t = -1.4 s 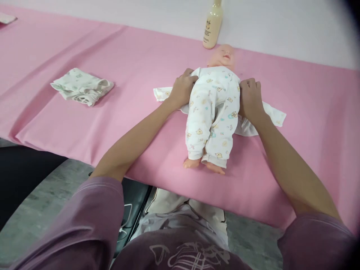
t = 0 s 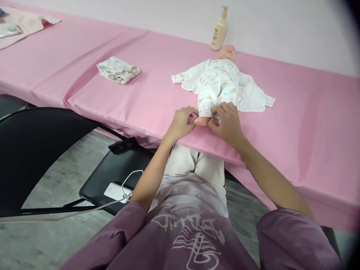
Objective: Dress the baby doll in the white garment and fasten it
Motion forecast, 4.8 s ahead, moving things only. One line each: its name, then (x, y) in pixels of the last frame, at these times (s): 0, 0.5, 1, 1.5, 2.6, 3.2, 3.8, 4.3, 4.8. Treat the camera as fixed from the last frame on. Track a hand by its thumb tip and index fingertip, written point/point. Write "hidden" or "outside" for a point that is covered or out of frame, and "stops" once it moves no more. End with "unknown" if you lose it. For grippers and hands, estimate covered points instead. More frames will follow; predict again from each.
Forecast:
white patterned baby pants: (217, 92) (217, 92) (217, 92) (216, 95) (217, 96) (217, 98) (216, 101) (216, 102) (215, 99)
left hand: (198, 120)/(198, 118) (203, 125)/(198, 119) (191, 119)/(192, 116) (193, 129)/(190, 121) (218, 126)/(215, 121) (214, 127)/(217, 127) (208, 134)/(211, 131) (191, 131)/(187, 121) (187, 129)/(188, 125)
right hand: (212, 120)/(212, 117) (208, 121)/(213, 122) (203, 125)/(212, 124) (208, 126)/(215, 125) (229, 133)/(231, 132) (231, 134)/(237, 134) (229, 141)/(234, 140) (221, 137)/(227, 136) (207, 129)/(207, 129)

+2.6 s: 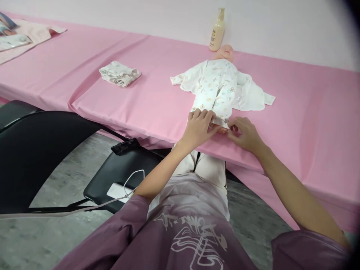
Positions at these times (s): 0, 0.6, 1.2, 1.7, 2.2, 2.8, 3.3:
white patterned baby pants: (215, 95) (215, 97) (214, 100) (213, 101) (213, 98) (212, 104) (212, 104)
left hand: (216, 126)/(213, 121) (212, 127)/(215, 126) (207, 133)/(209, 131) (190, 131)/(185, 121) (186, 129)/(187, 125) (188, 115)/(188, 110) (218, 68)/(216, 63)
right hand: (227, 132)/(230, 131) (229, 133)/(236, 133) (228, 140)/(232, 138) (219, 136)/(225, 135) (205, 128)/(205, 128) (224, 101)/(227, 102) unknown

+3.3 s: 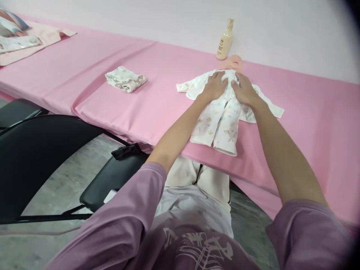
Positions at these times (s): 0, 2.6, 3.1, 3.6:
left hand: (227, 78)/(225, 72) (224, 75)/(224, 81) stops

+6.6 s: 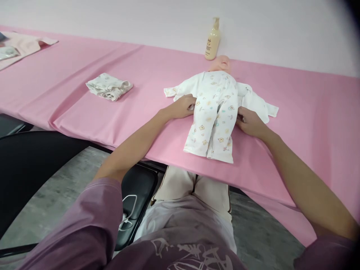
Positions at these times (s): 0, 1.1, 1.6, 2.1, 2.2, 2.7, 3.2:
left hand: (199, 112)/(192, 111) (178, 103)/(171, 104) (179, 103)/(173, 104) (213, 92)/(210, 92) (218, 104)/(216, 103) (200, 106)/(205, 96) (189, 111)/(192, 106)
right hand: (232, 120)/(235, 120) (257, 120)/(267, 125) unknown

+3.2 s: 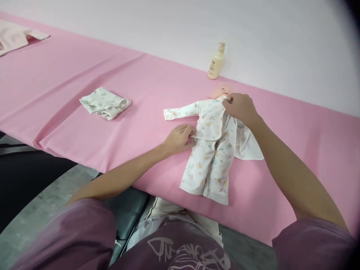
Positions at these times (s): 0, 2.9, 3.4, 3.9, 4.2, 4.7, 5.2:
left hand: (189, 139)/(193, 136) (228, 113)/(229, 114) (228, 110)/(226, 116) (227, 109)/(223, 116) (226, 108)/(224, 114) stops

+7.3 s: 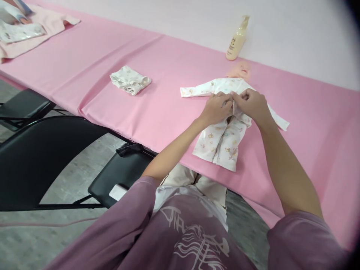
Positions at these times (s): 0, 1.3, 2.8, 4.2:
left hand: (229, 102)/(230, 108) (237, 97)/(235, 100) (238, 91)/(233, 97) (240, 91)/(237, 94)

